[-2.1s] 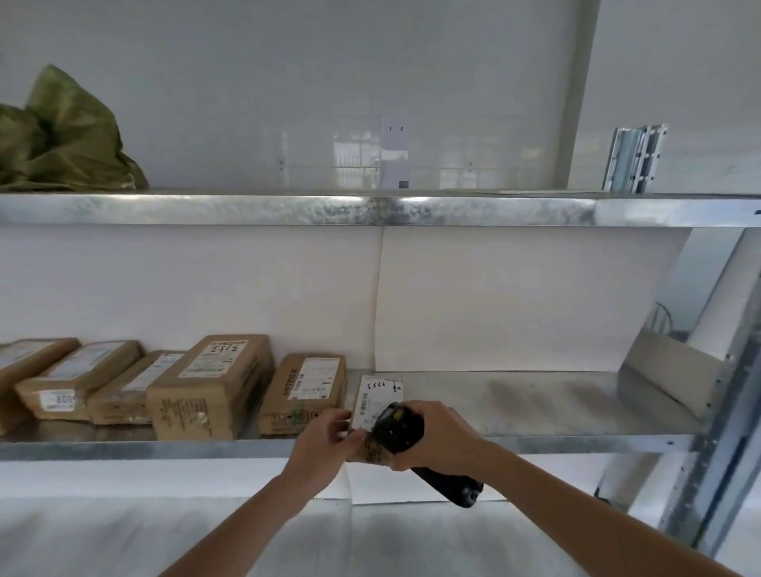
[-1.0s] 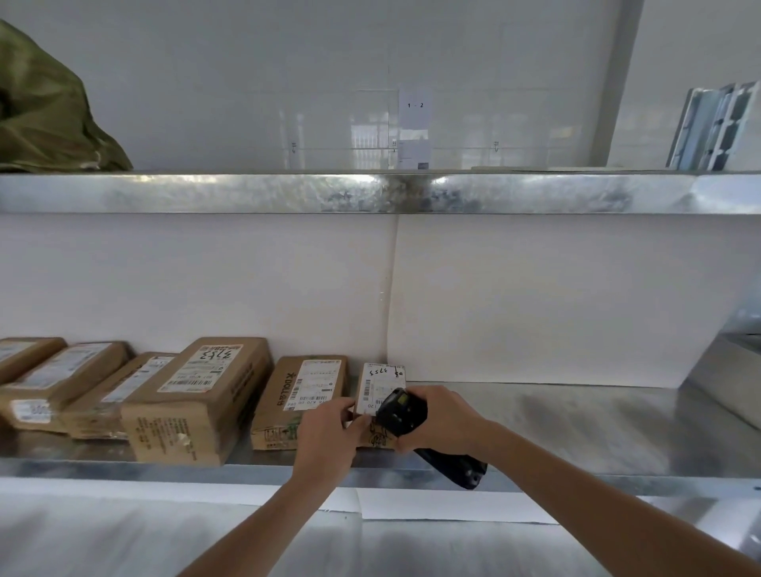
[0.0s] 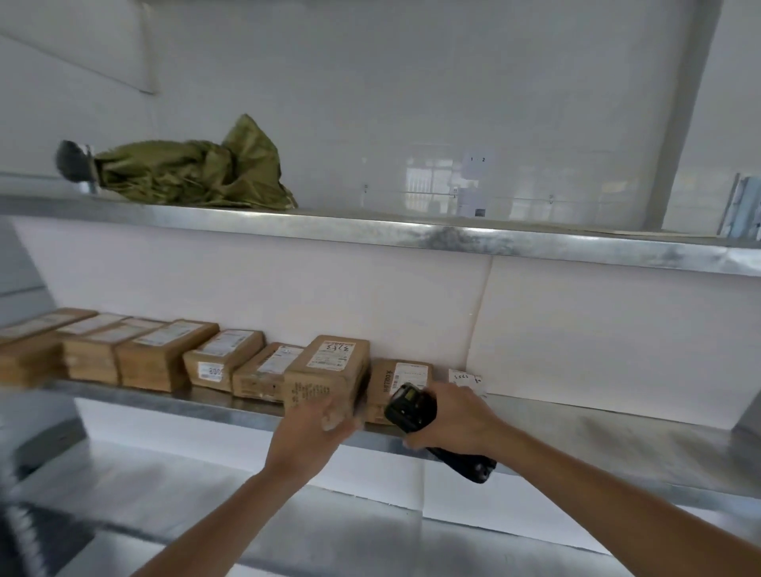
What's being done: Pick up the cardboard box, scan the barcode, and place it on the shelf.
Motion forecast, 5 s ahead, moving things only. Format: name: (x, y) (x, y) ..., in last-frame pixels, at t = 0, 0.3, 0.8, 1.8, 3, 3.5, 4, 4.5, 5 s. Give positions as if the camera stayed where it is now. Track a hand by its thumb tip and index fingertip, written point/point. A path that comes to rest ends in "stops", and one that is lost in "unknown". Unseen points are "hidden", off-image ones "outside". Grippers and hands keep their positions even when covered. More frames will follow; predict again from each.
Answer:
black handheld barcode scanner: (435, 431) (153, 459) outside outside outside outside outside outside outside
left hand: (362, 413)/(355, 403) (49, 469)/(44, 430) unknown
right hand: (407, 446)/(415, 411) (104, 492)/(133, 446) outside outside outside outside outside outside outside

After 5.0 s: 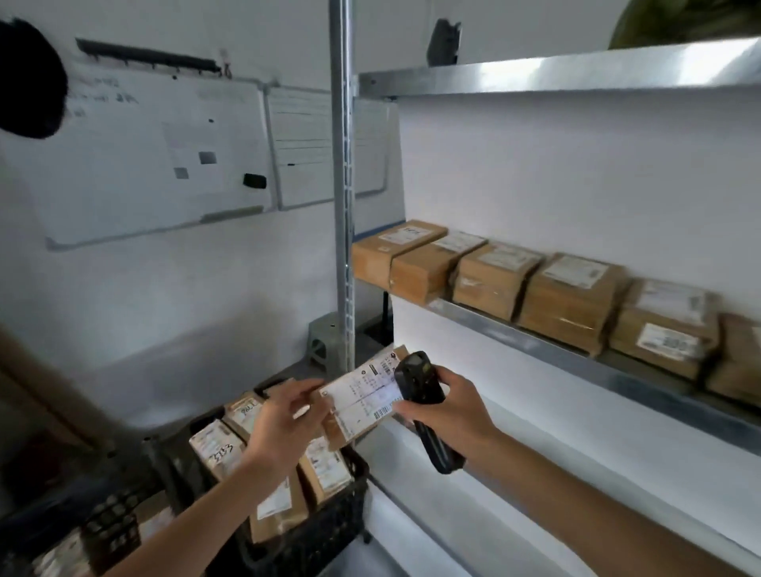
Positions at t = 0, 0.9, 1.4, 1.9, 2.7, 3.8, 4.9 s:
black handheld barcode scanner: (427, 407) outside hidden hidden hidden hidden hidden
flat cardboard box labelled 0017: (364, 396) outside hidden hidden hidden hidden hidden
left hand: (326, 400)/(328, 385) outside outside unknown
right hand: (398, 410)/(408, 387) outside unknown

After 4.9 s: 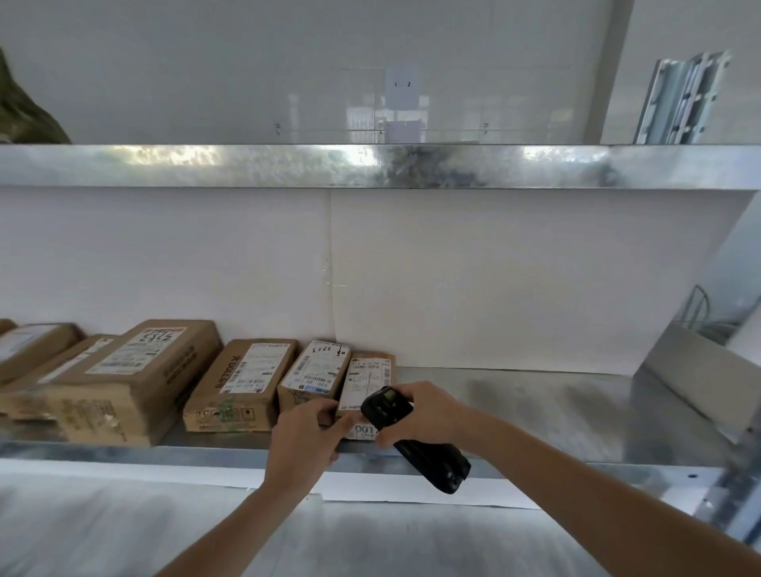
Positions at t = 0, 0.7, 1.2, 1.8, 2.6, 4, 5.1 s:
black handheld barcode scanner: (414, 438) (332, 469) outside hidden outside outside outside
left hand: (358, 413)/(350, 412) (201, 440)/(197, 427) unknown
right hand: (377, 444)/(380, 413) (279, 487)/(306, 433) unknown

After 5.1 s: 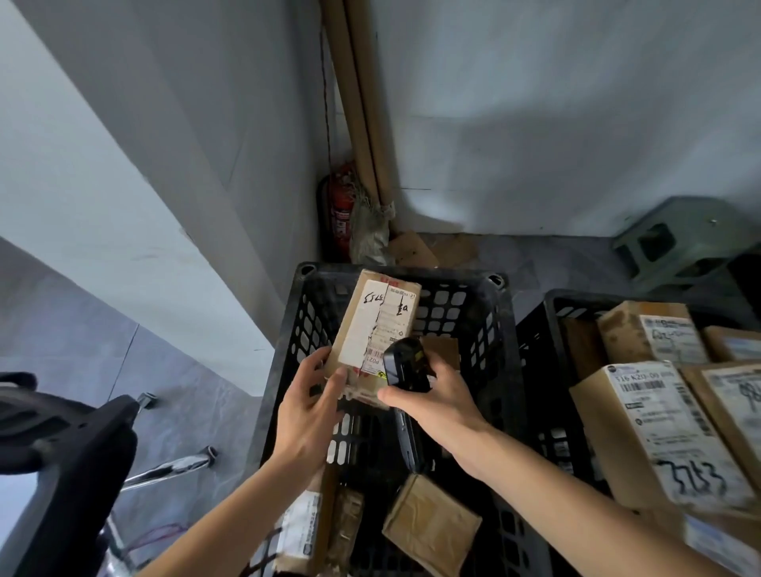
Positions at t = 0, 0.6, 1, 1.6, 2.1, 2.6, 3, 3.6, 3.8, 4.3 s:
black handheld barcode scanner: (410, 395) (425, 383) (466, 438) hidden hidden hidden hidden hidden hidden hidden
taped cardboard box with handwriting and red print: (373, 334) (378, 315) (406, 329) (542, 488) hidden hidden hidden hidden hidden hidden
left hand: (341, 368)/(333, 346) (336, 339)/(335, 325) (364, 381)/(354, 346) outside unknown
right hand: (379, 391)/(392, 358) (396, 377)/(403, 347) (424, 420)/(442, 372) outside unknown

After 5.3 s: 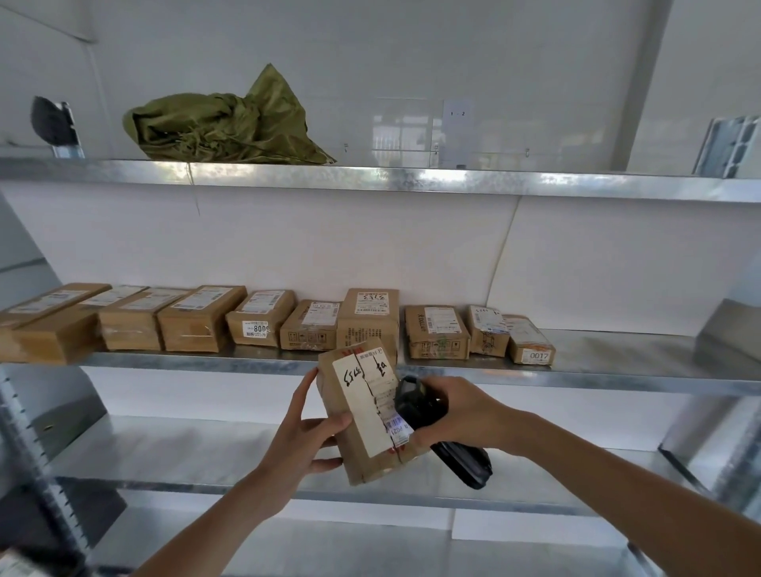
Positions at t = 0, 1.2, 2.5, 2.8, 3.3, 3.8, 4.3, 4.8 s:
black handheld barcode scanner: (440, 431) (493, 461) outside outside (719, 380) (684, 355) (645, 339) (627, 328)
taped cardboard box with handwriting and red print: (370, 409) (361, 376) (668, 374) (733, 367) (652, 350) (634, 343) (605, 329) (587, 320)
left hand: (358, 417)/(323, 370) (352, 390)/(308, 341) (650, 367)/(614, 334) (739, 373)/(675, 329) (641, 344)/(607, 321) (631, 362)/(602, 323) (601, 335)/(585, 309) (583, 323)/(558, 303)
right hand: (408, 443)/(399, 401) (456, 478)/(466, 430) (740, 456)/(715, 391) outside (693, 386)/(682, 356) (663, 354)/(655, 339) (628, 339)/(621, 322) (611, 329)/(604, 312)

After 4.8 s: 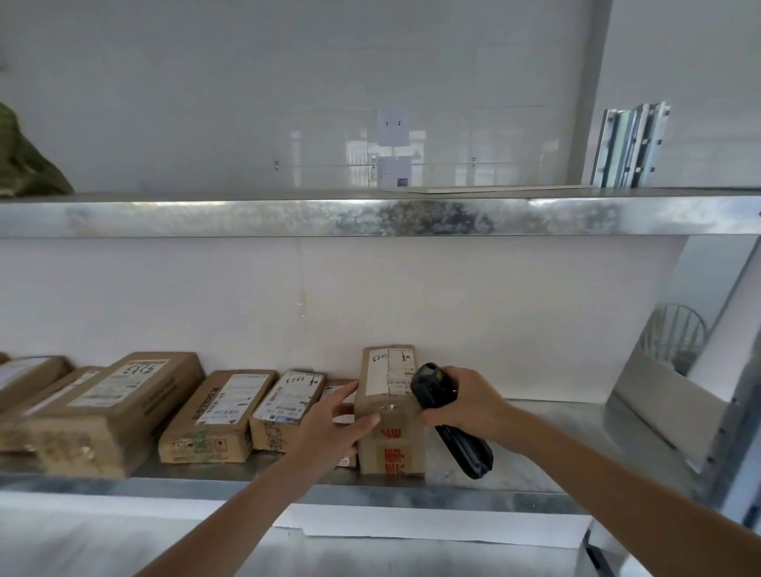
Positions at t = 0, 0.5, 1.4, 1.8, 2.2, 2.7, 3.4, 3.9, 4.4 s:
black handheld barcode scanner: (451, 420) (456, 406) outside hidden hidden outside outside outside outside
left hand: (378, 416)/(363, 378) (349, 416)/(328, 378) unknown
right hand: (425, 422)/(424, 393) (420, 408)/(423, 363) unknown

